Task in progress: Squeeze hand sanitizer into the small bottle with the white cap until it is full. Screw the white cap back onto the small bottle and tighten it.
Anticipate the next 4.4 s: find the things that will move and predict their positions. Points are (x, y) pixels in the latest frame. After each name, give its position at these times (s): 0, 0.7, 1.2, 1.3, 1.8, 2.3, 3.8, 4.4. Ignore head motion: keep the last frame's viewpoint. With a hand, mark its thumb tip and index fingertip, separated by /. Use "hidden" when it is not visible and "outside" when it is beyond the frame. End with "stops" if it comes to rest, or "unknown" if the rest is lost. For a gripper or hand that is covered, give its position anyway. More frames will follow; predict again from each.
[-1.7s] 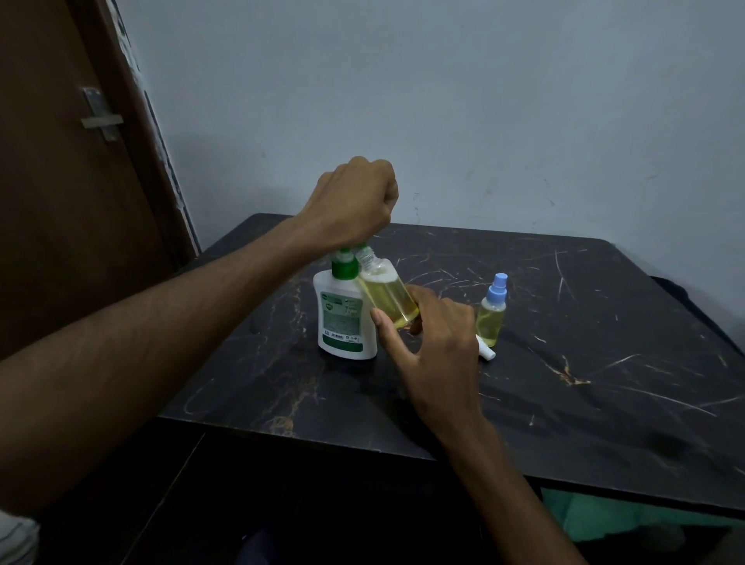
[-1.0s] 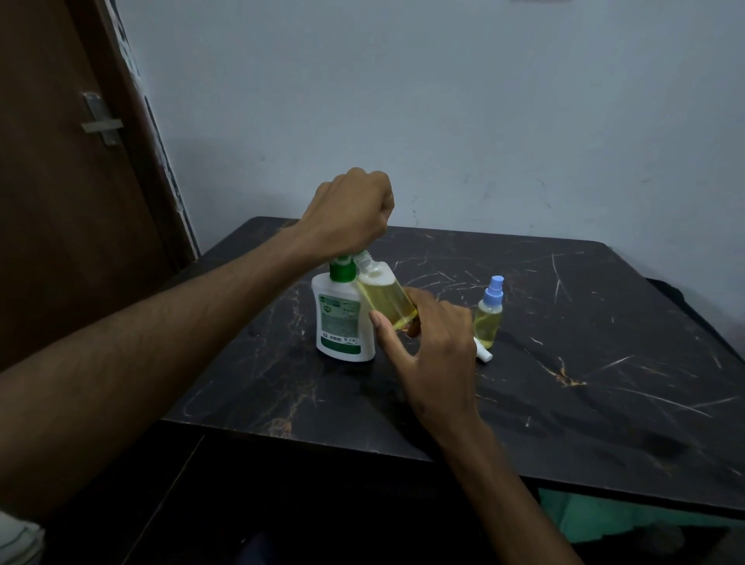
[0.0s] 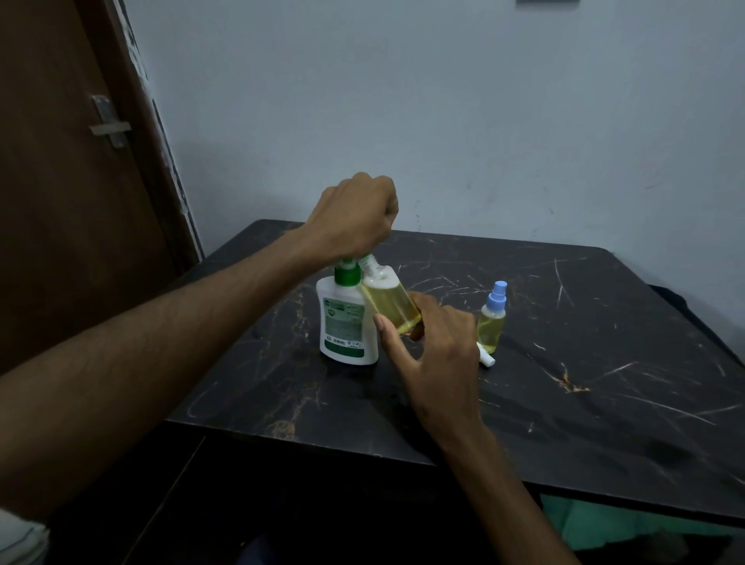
small clear bottle of yellow liquid: (390, 299) (388, 300) (391, 299) (390, 298) (402, 291) (406, 300) (417, 344) (418, 343)
left hand: (363, 216)/(375, 227) (366, 218)/(379, 226) (366, 217)/(379, 226) (366, 219)/(381, 228) (358, 213)/(372, 223) (355, 204)/(373, 218) (428, 356)/(410, 337) (425, 349)/(405, 332)
right hand: (385, 316)/(405, 298) (384, 315)/(404, 299) (387, 314)/(407, 298) (387, 314)/(406, 298) (395, 308)/(406, 304) (397, 315)/(411, 315) (467, 368)/(483, 347) (484, 356)/(492, 350)

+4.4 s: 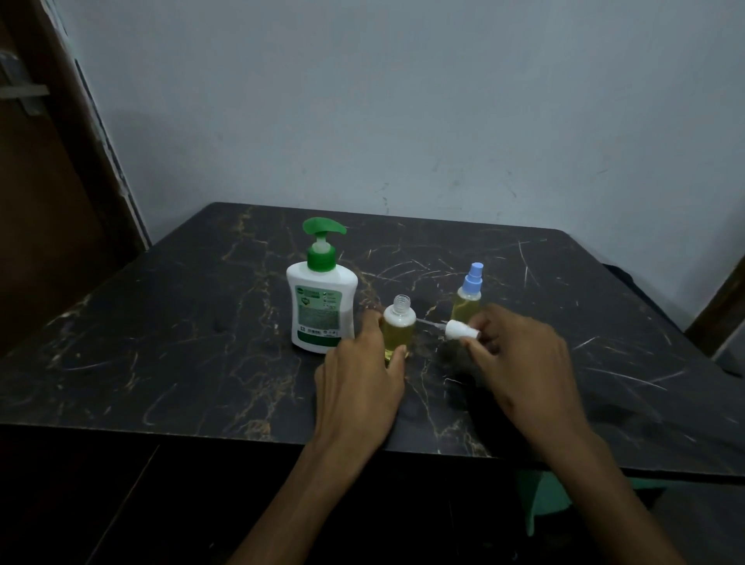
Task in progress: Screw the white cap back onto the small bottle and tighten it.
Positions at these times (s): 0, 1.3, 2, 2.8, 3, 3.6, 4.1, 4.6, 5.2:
small clear bottle of yellow liquid: (398, 330) (397, 331) (401, 332) (400, 332) (401, 333) (401, 332) (404, 331) (407, 316) hidden
white spray cap with tube: (460, 331) (395, 293) (397, 298) (396, 305) (397, 296) (397, 300) (403, 299) (410, 287) hidden
left hand: (406, 335)/(384, 318) (402, 340)/(383, 312) (405, 339)/(379, 297) (400, 342)/(376, 300) (401, 344)/(377, 296) (402, 342)/(380, 305) (402, 346)/(389, 312) (407, 331)/(391, 313) unknown
right hand: (464, 339)/(471, 333) (411, 280)/(394, 276) (403, 287)/(416, 287) (383, 291)/(425, 282) (388, 303)/(418, 286) (404, 310)/(404, 295) (400, 310)/(409, 298) (549, 407)/(552, 372) unknown

